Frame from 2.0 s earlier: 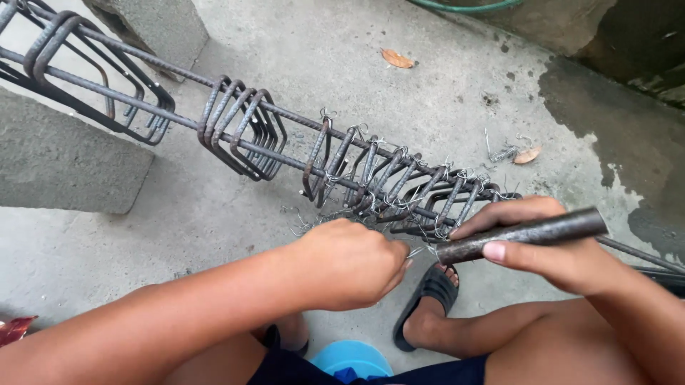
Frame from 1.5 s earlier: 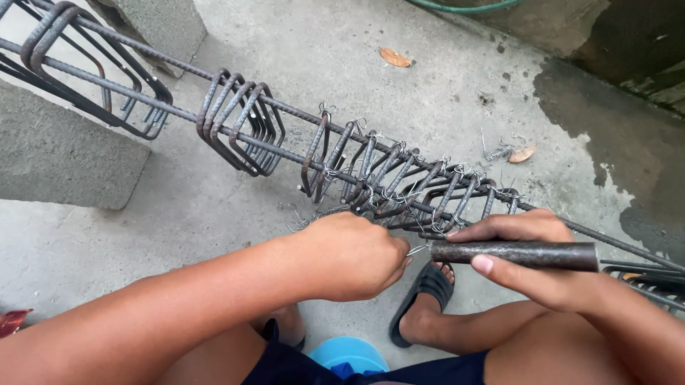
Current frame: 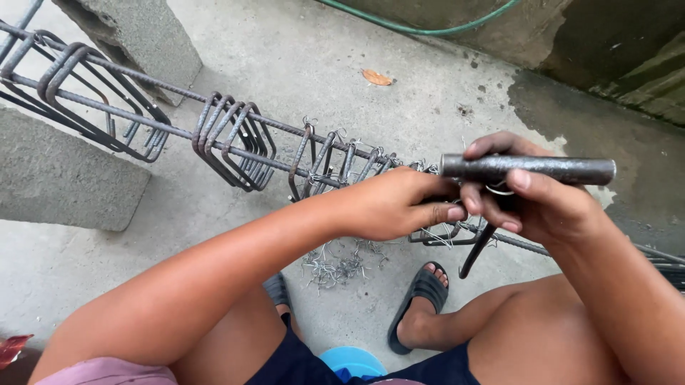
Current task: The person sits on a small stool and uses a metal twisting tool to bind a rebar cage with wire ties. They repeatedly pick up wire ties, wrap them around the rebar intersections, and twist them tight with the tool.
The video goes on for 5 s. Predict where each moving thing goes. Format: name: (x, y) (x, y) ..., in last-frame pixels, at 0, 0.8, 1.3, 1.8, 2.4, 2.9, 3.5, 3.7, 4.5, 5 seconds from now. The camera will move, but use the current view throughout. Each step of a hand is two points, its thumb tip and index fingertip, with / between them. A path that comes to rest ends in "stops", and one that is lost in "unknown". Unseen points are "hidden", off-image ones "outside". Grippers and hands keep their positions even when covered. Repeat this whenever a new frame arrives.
metal T-handle twisting tool: (527, 170) (545, 151) (573, 208) (526, 161) (513, 233) (545, 277) (546, 286) (546, 302) (610, 155) (547, 170)
long bent wire tie: (471, 196) (491, 143) (490, 213) (480, 210) (452, 261) (470, 292) (470, 303) (472, 319) (451, 168) (453, 209)
left hand: (453, 216)/(448, 219) (486, 145)/(487, 149) (481, 236)/(474, 234) (458, 243)/(456, 269) (442, 280)/(425, 294) (449, 322)/(428, 325) (440, 328)/(425, 322) (442, 344)/(450, 321) (411, 197)/(407, 210) (421, 225)/(412, 236)
right hand: (516, 179)/(472, 152) (504, 146)/(517, 104) (528, 224)/(495, 198) (502, 176)/(470, 131) (467, 245)/(439, 208) (498, 292)/(462, 258) (514, 304)/(470, 267) (507, 315)/(472, 291) (633, 147)/(557, 133) (540, 169)/(493, 176)

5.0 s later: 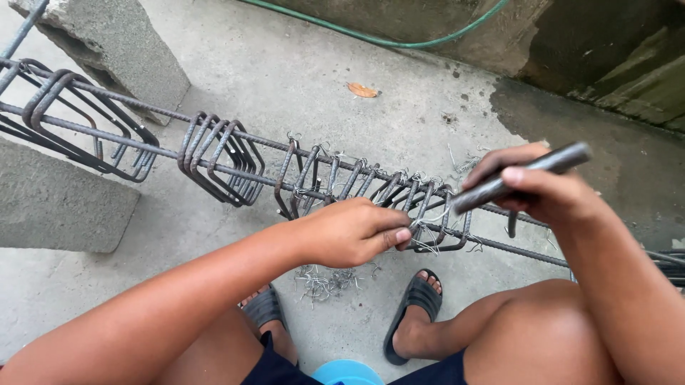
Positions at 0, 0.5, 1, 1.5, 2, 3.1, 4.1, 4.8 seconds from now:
metal T-handle twisting tool: (520, 179) (486, 186) (531, 156) (515, 154) (492, 157) (491, 159) (479, 174) (515, 139)
long bent wire tie: (433, 219) (418, 213) (419, 180) (388, 127) (423, 122) (420, 113) (406, 115) (417, 139)
left hand: (403, 237)/(395, 247) (409, 221)/(399, 238) (390, 195)/(389, 211) (398, 137)/(414, 143) (436, 134)/(444, 137) (429, 153)/(431, 136) (405, 122)/(413, 122) (413, 163)/(422, 161)
right hand: (513, 178)/(471, 185) (461, 206)/(442, 192) (495, 176)/(477, 148) (482, 165)/(477, 127) (453, 167)/(464, 125) (452, 155)/(452, 126) (442, 173)/(438, 146) (485, 153)/(483, 126)

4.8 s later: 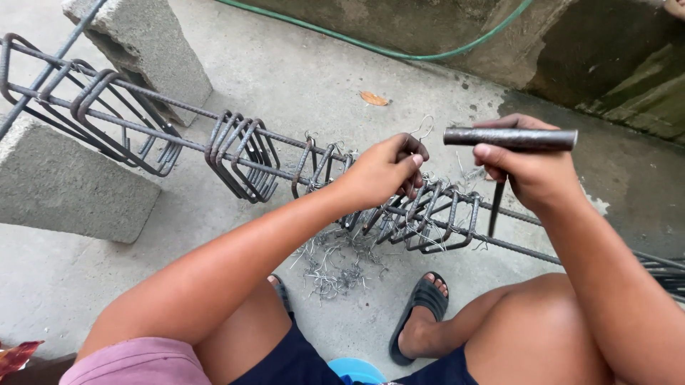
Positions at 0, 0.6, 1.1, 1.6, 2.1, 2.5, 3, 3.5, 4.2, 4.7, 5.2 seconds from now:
metal T-handle twisting tool: (510, 139) (483, 145) (480, 145) (484, 143) (505, 121) (501, 118) (509, 116) (491, 119) (500, 119) (457, 142) (389, 128)
long bent wire tie: (420, 139) (434, 167) (445, 177) (452, 174) (461, 188) (479, 199) (486, 196) (481, 185) (464, 175) (417, 178) (371, 154)
left hand: (415, 160)/(424, 160) (434, 175)/(438, 183) (452, 184)/(448, 206) (451, 189)/(442, 210) (444, 199)/(426, 214) (454, 217)/(439, 215) (468, 209)/(453, 221) (468, 192)/(458, 205) (464, 177)/(456, 193) (413, 170)/(430, 175) (365, 171)/(362, 171)
right hand: (482, 151)/(481, 128) (454, 149)/(455, 119) (460, 150)/(450, 127) (472, 147)/(460, 126) (488, 122)/(481, 100) (484, 118)/(478, 95) (497, 111)/(489, 89) (482, 119)/(466, 95) (461, 121)/(478, 89) (406, 154)/(417, 121) (359, 134)/(360, 111)

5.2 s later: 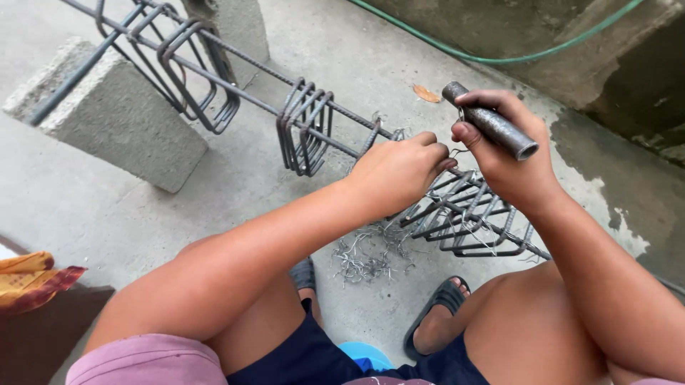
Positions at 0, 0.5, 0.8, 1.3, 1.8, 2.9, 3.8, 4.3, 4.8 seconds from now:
metal T-handle twisting tool: (489, 121) (466, 97) (526, 83) (557, 122) (618, 202) (534, 161) (510, 175) (538, 195) (548, 217)
long bent wire tie: (458, 144) (409, 165) (393, 172) (364, 185) (352, 195) hidden hidden hidden hidden
left hand: (446, 161)/(437, 161) (377, 139)/(375, 145) (330, 155)/(329, 156) (355, 184)/(356, 186) (351, 183)/(350, 183) (328, 192)/(322, 194) (351, 150)/(343, 147) (332, 131)/(342, 137) (329, 133)/(347, 118)
right hand: (455, 122)/(462, 99) (443, 110)/(443, 70) (515, 89)/(517, 50) (565, 138)/(557, 120) (641, 204)/(654, 196) (541, 173)/(511, 149) (519, 183)/(495, 164) (553, 201)/(525, 183) (549, 193)/(547, 218)

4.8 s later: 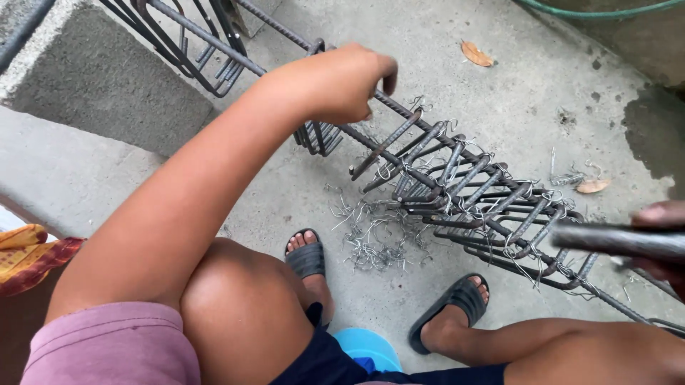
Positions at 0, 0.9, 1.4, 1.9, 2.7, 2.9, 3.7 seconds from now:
metal T-handle twisting tool: (632, 242) (583, 171) (601, 209) (613, 234) (599, 215) (594, 215) (639, 250)
left hand: (357, 112)/(383, 92) (315, 171)/(310, 167) (342, 169)/(343, 162) (330, 175)/(326, 173) (301, 172)/(306, 154) (307, 168)/(309, 162) (308, 180)/(315, 188)
right hand: (643, 211)/(629, 242) (563, 182)/(559, 146) unknown

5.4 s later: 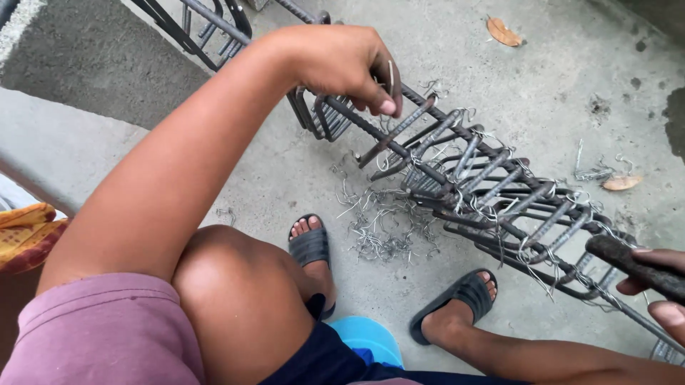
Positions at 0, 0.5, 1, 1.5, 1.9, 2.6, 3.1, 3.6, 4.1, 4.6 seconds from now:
metal T-handle twisting tool: hidden hidden (631, 243) (533, 330) (547, 245) (566, 58) (527, 178) (601, 230) (592, 270) (562, 278)
short wire tie: (392, 80) (395, 88) (402, 72) (409, 72) (410, 71) (419, 89) (394, 91) (399, 102) stops
left hand: (389, 118)/(395, 109) (398, 69)/(402, 89) (399, 53)/(407, 70) (405, 49)/(414, 66) (406, 51)/(408, 52) (419, 93)/(413, 99) (395, 79)/(389, 85) (396, 85)/(390, 83) (398, 88)/(391, 89) (398, 93)/(392, 91)

